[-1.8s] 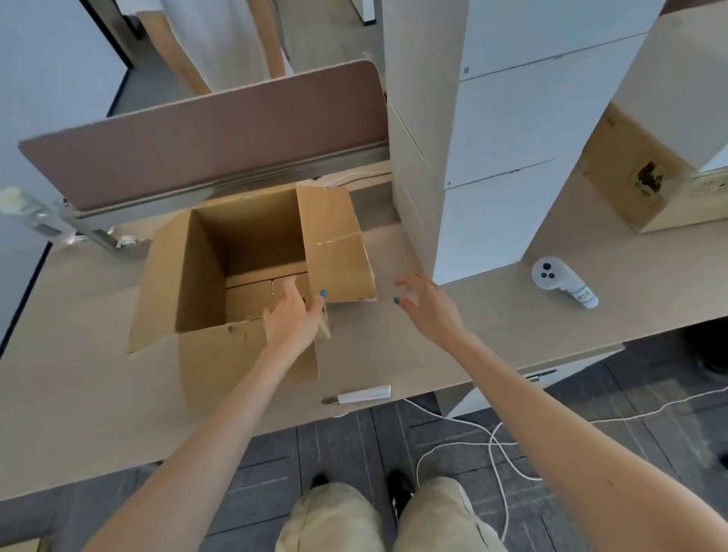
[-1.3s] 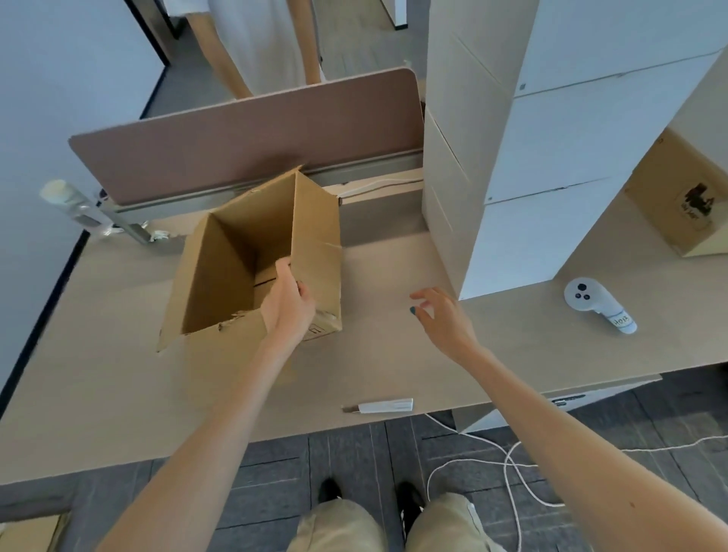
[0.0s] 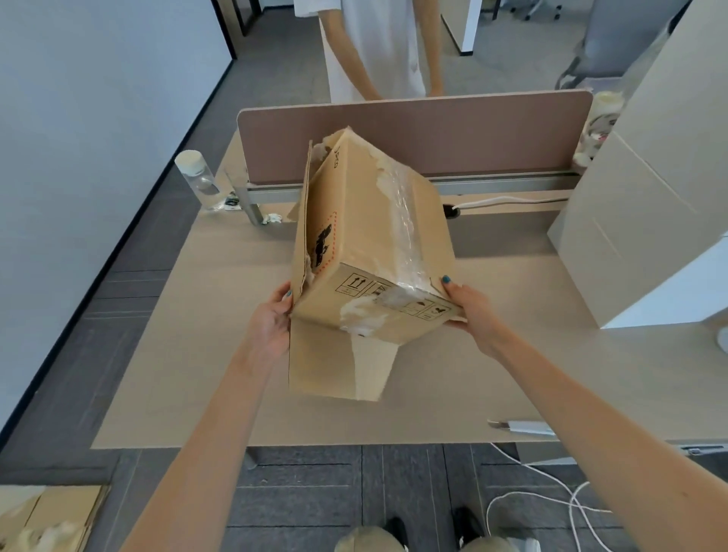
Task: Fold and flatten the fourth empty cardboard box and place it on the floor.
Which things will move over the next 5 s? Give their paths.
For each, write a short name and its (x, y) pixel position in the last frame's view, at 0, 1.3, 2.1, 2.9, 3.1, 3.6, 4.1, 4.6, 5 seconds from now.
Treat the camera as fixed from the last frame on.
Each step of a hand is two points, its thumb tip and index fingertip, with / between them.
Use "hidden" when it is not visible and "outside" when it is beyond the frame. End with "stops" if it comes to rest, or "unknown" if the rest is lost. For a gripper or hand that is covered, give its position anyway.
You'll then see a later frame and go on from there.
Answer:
brown cardboard box: (366, 250) (377, 294) (426, 294) stops
white utility knife: (527, 427) (527, 427) (527, 427) (542, 426) (535, 416) (485, 364) (453, 348) (450, 345) (453, 341)
left hand: (294, 307)/(300, 285) (325, 322)/(314, 323) (386, 324)/(376, 297) (418, 365)/(428, 329) (418, 363)/(429, 333) (408, 332)/(411, 309) (408, 328)/(405, 310) (397, 328)/(406, 306) (404, 327)/(406, 306)
right hand: (444, 279)/(441, 293) (434, 305)/(447, 294) (489, 334)/(502, 316) (544, 425)/(529, 415) (544, 418)/(533, 406) (489, 369)/(488, 365) (460, 353)/(457, 347) (460, 348)/(459, 352) (464, 359)/(460, 350)

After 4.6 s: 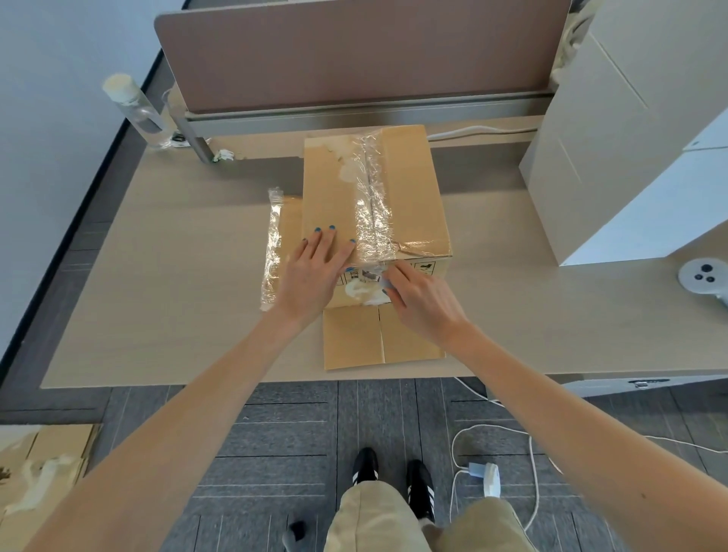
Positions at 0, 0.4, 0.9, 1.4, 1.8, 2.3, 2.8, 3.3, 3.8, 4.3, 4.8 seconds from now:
brown cardboard box: (373, 228) (373, 228) (373, 228) (373, 228) (373, 228) (372, 229) (365, 238) (355, 256) (355, 259) (353, 262) (349, 255)
white utility knife: (389, 281) (395, 278) (415, 272) (411, 254) (394, 217) (384, 161) (388, 161) (384, 177) (380, 177) (400, 182) (389, 172)
left hand: (335, 265)/(344, 241) (339, 263)/(344, 241) (341, 261)/(344, 240) (342, 261)/(344, 245) (350, 216)/(346, 203) (347, 149)/(340, 138) (352, 152)/(343, 144) (351, 166)/(344, 151) (353, 168)/(345, 154) (354, 174)/(346, 157) (344, 161)/(337, 152)
right hand: (394, 283)/(393, 287) (402, 295)/(396, 286) (434, 286)/(426, 280) (426, 255)/(426, 252) (397, 203)/(398, 199) (378, 127)/(378, 125) (375, 123)/(376, 125) (382, 126)/(379, 140) (368, 136)/(371, 145) (389, 140)/(389, 150) (390, 121)/(393, 129)

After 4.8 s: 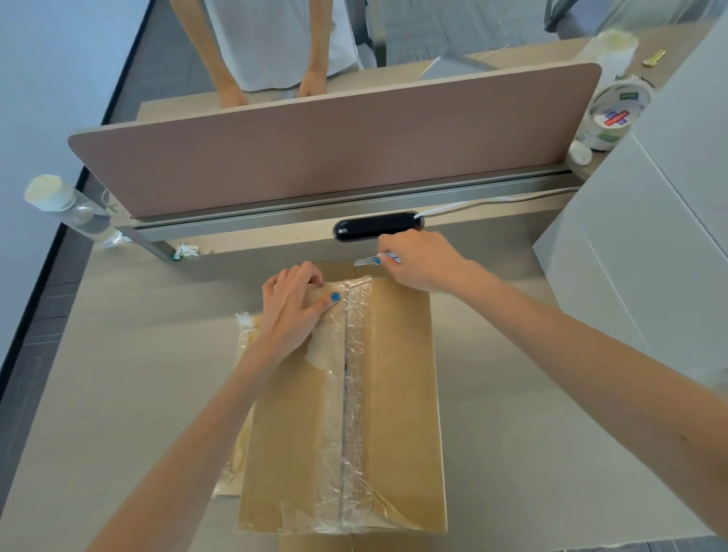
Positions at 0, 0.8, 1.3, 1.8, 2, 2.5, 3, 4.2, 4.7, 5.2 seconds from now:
brown cardboard box: (345, 404) (382, 348) (383, 349) (378, 347) (379, 347) (375, 350) (375, 361) (377, 363) (377, 375) (383, 379)
white utility knife: (382, 259) (361, 249) (355, 254) (367, 302) (371, 317) (374, 321) (380, 347) (409, 458) (448, 479) (523, 530)
left hand: (329, 294)/(320, 287) (328, 247)/(317, 246) (329, 249)/(318, 248) (331, 247)/(320, 249) (330, 250)/(322, 250) (331, 338)/(328, 304) (352, 398)/(339, 353) (350, 392)/(339, 348) (365, 465)/(374, 430) (393, 498)/(391, 449)
right hand: (384, 249)/(387, 254) (367, 248)/(362, 235) (360, 255)/(355, 242) (373, 310)/(367, 295) (378, 322)/(375, 306) (384, 324)/(379, 315) (390, 354)/(385, 347) (430, 479)/(416, 461) (480, 497)/(461, 483) (527, 542)/(534, 540)

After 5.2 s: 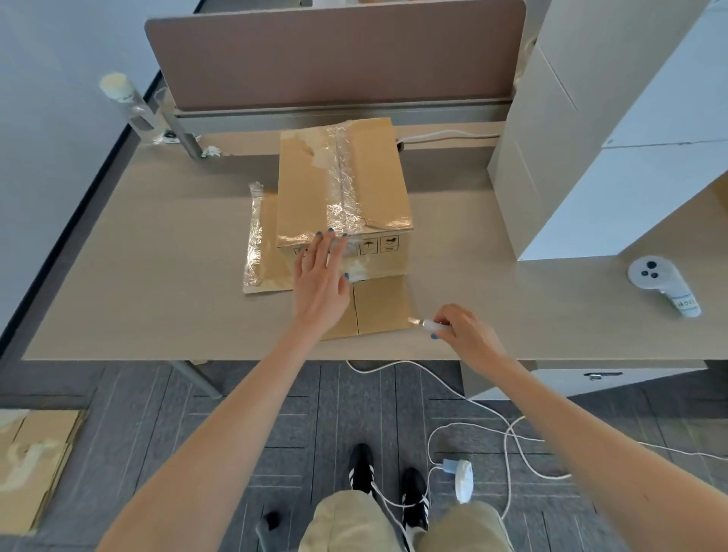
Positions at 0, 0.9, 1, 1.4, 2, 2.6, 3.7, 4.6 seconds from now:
brown cardboard box: (344, 207) (344, 207) (344, 207) (344, 207) (345, 208) (344, 205) (325, 201) (336, 202)
white utility knife: (435, 327) (465, 341) stops
left hand: (339, 275)/(340, 235) (343, 275)/(343, 239) (341, 269)/(344, 238) (332, 239)/(325, 219) (350, 223)/(299, 196) (335, 208)/(299, 179) (271, 212)/(248, 213) (302, 213)/(281, 191)
right hand: (435, 329)/(440, 328) (457, 332)/(454, 317) (446, 317)/(446, 302) (397, 252)/(395, 231) (396, 250)/(377, 219) (395, 251)/(376, 217) (342, 218)/(386, 186) (345, 211)/(380, 185)

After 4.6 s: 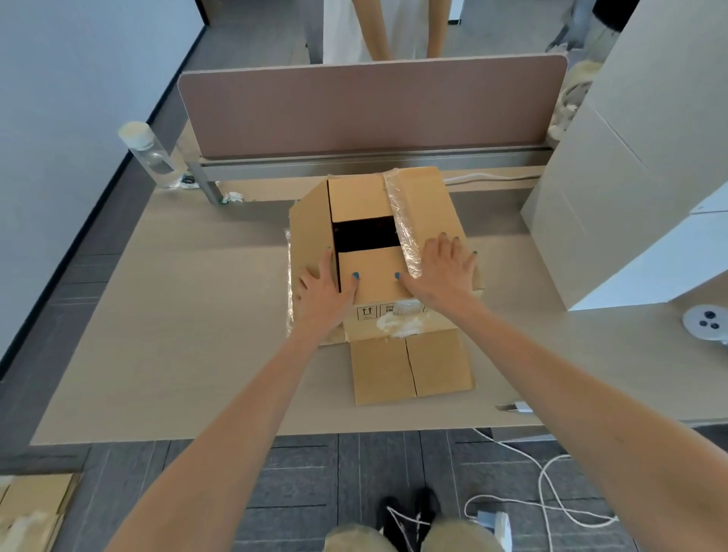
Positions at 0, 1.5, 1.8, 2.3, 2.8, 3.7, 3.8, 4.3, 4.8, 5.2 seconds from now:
brown cardboard box: (381, 256) (388, 247) (396, 247) (401, 248) (395, 254) (390, 240) (389, 242) (388, 259) (390, 265) (388, 256)
left hand: (353, 274)/(327, 249) (351, 200)/(334, 176) (352, 197)/(335, 174) (382, 221)/(351, 187) (362, 227)/(342, 191) (333, 141)/(318, 121) (332, 144)/(314, 119) (348, 208)/(338, 174) (351, 205)/(342, 182) (358, 224)/(363, 204)
right hand: (400, 271)/(433, 242) (410, 146)/(409, 140) (418, 163)/(416, 143) (439, 210)/(448, 170) (443, 224)/(442, 188) (428, 147)/(430, 146) (418, 152)/(421, 142) (415, 211)/(414, 168) (410, 207)/(413, 177) (418, 209)/(414, 190)

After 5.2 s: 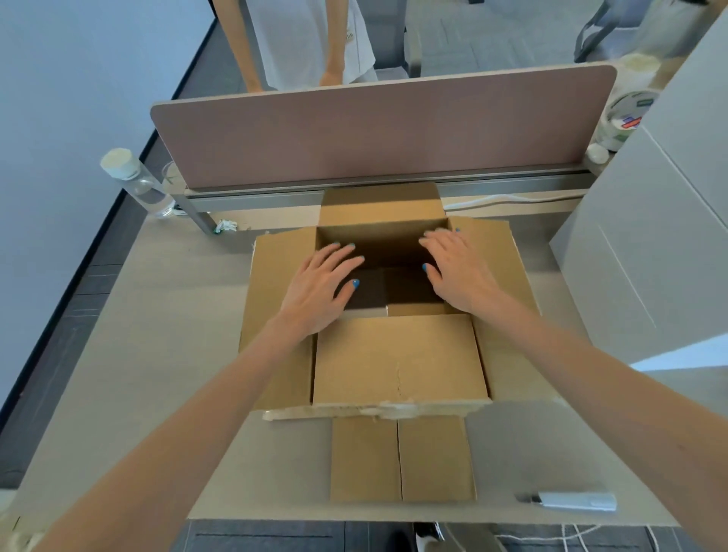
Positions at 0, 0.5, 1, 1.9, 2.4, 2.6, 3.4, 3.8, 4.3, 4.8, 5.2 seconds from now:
brown cardboard box: (389, 316) (392, 334) (394, 376) (390, 342) (393, 340) (393, 336) (392, 323) (363, 306) (320, 264) (351, 214) (360, 194)
left hand: (354, 280)/(360, 254) (356, 332)/(373, 309) (358, 406)/(367, 408) (340, 430)/(297, 358) (338, 442)/(302, 377) (315, 436)/(293, 387) (273, 418)/(278, 391) (230, 371)/(232, 337) (181, 281)/(135, 214) (181, 149)/(182, 118) (190, 89)/(189, 48)
right hand: (425, 261)/(421, 235) (417, 317)/(414, 315) (416, 408)/(438, 431) (425, 420)/(417, 407) (415, 396)/(408, 399) (392, 388)/(384, 390) (352, 352)/(322, 343) (335, 304)/(307, 300) (351, 227)/(333, 219) (349, 163)/(343, 120) (381, 99)/(368, 25)

